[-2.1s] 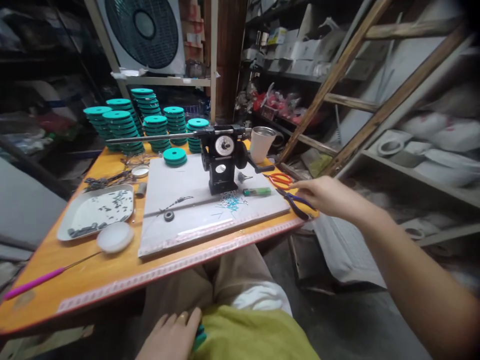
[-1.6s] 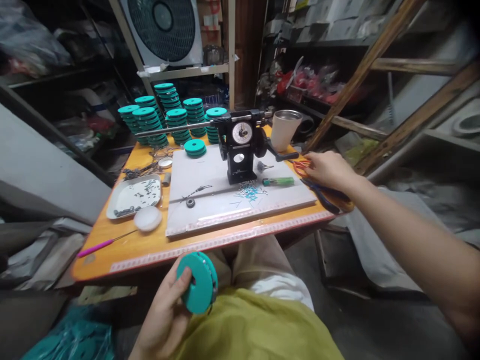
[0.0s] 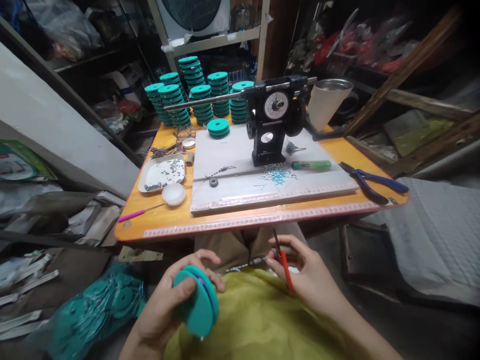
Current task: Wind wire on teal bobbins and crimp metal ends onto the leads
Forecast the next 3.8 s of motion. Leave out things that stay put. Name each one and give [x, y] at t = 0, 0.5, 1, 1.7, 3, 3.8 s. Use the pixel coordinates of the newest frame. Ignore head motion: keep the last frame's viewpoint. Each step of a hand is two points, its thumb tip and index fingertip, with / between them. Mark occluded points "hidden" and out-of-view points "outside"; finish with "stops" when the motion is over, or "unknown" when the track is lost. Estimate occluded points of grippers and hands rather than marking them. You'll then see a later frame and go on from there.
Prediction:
teal bobbin: [197, 301] [185, 314] [203, 322] [222, 323] [192, 280] [183, 305]
red-handled scissors: [283, 263] [288, 270] [271, 320] [261, 314] [238, 276] [236, 291]
left hand: [195, 278]/[204, 279] [169, 292]/[188, 294] [193, 311]/[208, 303] [215, 320]/[225, 306] [193, 269]/[193, 268] [182, 275]/[189, 283]
right hand: [266, 260]/[271, 245] [264, 268]/[269, 249] [251, 339]/[242, 313] [251, 335]/[247, 346] [242, 277]/[234, 266] [240, 291]/[233, 289]

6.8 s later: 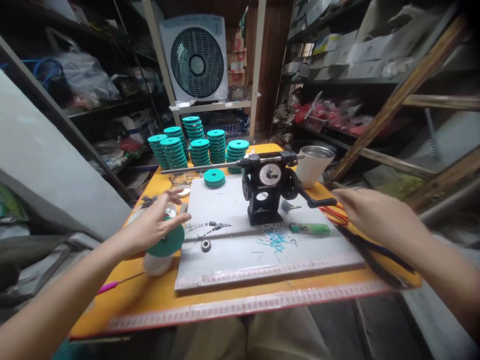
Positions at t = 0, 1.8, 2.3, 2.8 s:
teal bobbin: [166, 238] outside outside [373, 357]

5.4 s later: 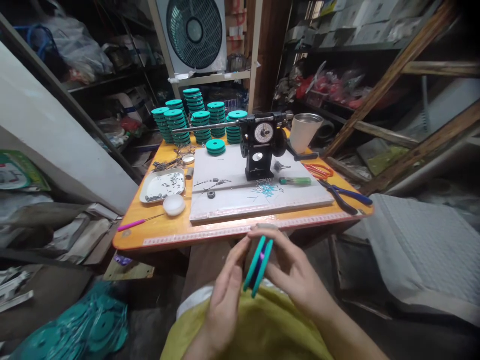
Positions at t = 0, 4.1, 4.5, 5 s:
teal bobbin: [258, 265] hidden [255, 286] [254, 288]

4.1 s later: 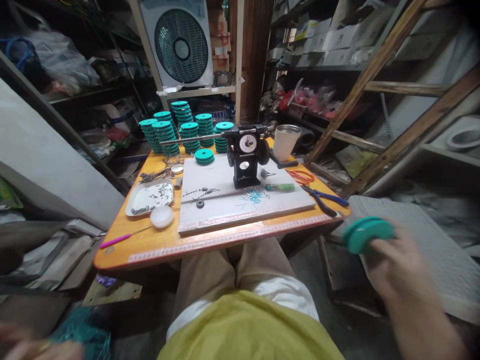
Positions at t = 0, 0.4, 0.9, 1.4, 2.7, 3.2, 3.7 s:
teal bobbin: hidden [242, 295] [241, 297] [239, 299] hidden outside [248, 210]

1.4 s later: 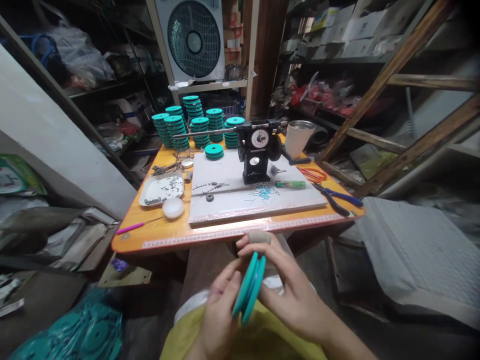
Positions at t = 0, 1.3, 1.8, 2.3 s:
teal bobbin: [250, 287] hidden outside [262, 202]

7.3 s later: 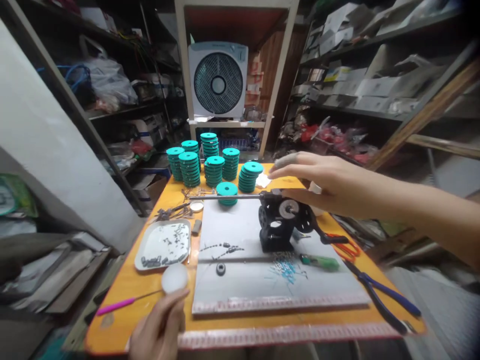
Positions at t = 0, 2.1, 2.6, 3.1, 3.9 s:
left hand: [179, 300]/[183, 291] [203, 309]/[195, 320] [168, 285]/[162, 301] [172, 236]/[176, 238] [233, 272]/[228, 249]
right hand: [287, 191]/[270, 182] [226, 258]/[231, 288] unknown

